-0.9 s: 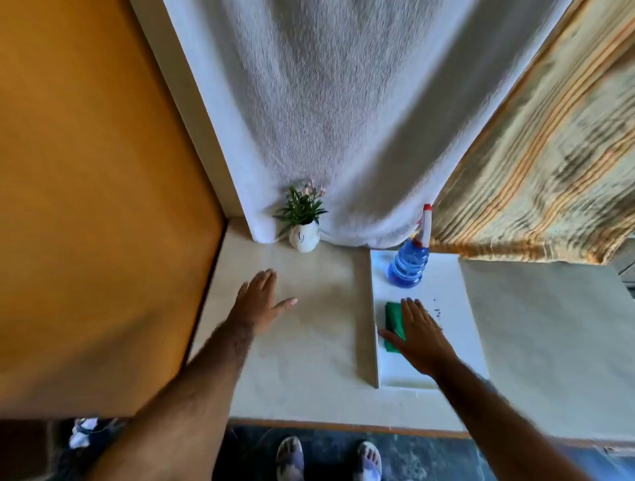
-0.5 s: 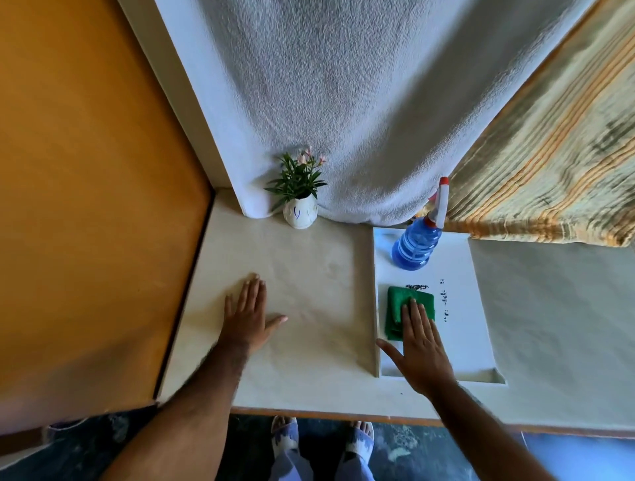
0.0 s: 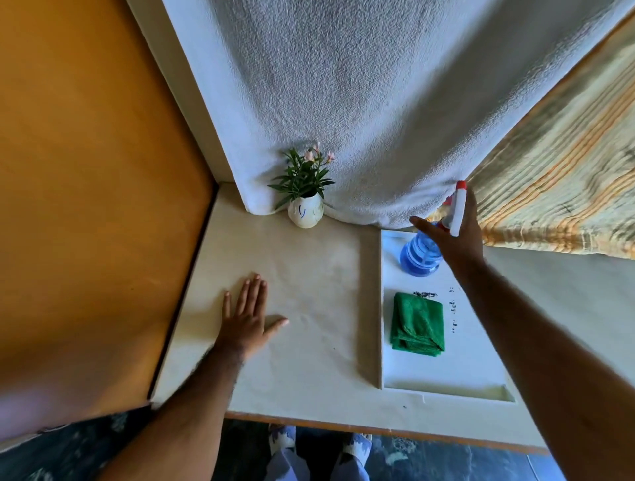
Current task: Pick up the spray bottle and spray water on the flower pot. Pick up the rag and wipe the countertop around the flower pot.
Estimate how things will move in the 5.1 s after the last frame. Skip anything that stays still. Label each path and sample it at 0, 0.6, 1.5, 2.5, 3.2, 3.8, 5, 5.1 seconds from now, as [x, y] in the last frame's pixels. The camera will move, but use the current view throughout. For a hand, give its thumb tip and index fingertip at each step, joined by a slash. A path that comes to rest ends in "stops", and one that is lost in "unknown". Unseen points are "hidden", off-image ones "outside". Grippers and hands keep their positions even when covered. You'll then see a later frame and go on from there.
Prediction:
blue spray bottle: [429, 245] [426, 246] [333, 286] [416, 233] [418, 245] [425, 240] stops
green folded rag: [418, 323] [418, 323] [418, 323] [418, 323] [418, 323] [412, 317] [287, 226] [287, 232]
right hand: [412, 222]/[457, 190] [419, 228]/[418, 204] [312, 247]/[315, 255] [422, 202]/[426, 183] [408, 217]/[432, 197] [406, 347]/[413, 306] [300, 238]/[287, 223] [302, 245]/[288, 230]

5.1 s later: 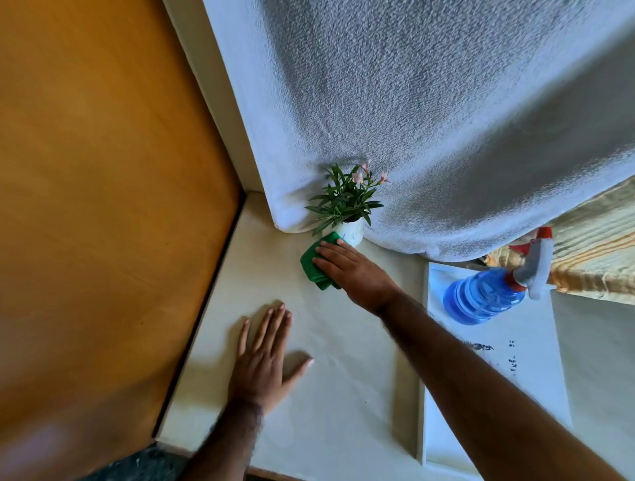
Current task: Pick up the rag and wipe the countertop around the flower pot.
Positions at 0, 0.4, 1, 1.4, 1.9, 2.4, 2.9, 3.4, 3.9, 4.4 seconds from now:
green folded rag: [321, 261] [319, 253] [336, 258] [329, 261] [334, 265] [329, 264] [313, 270] [319, 273] [438, 350] [465, 381]
right hand: [336, 275]/[322, 256] [332, 261]/[318, 247] [354, 265]/[333, 253] [348, 267]/[324, 255] [350, 273]/[329, 263] [350, 275]/[327, 259] [341, 275]/[313, 261] [343, 281]/[317, 258] [449, 375]/[443, 338] [435, 405]/[458, 360]

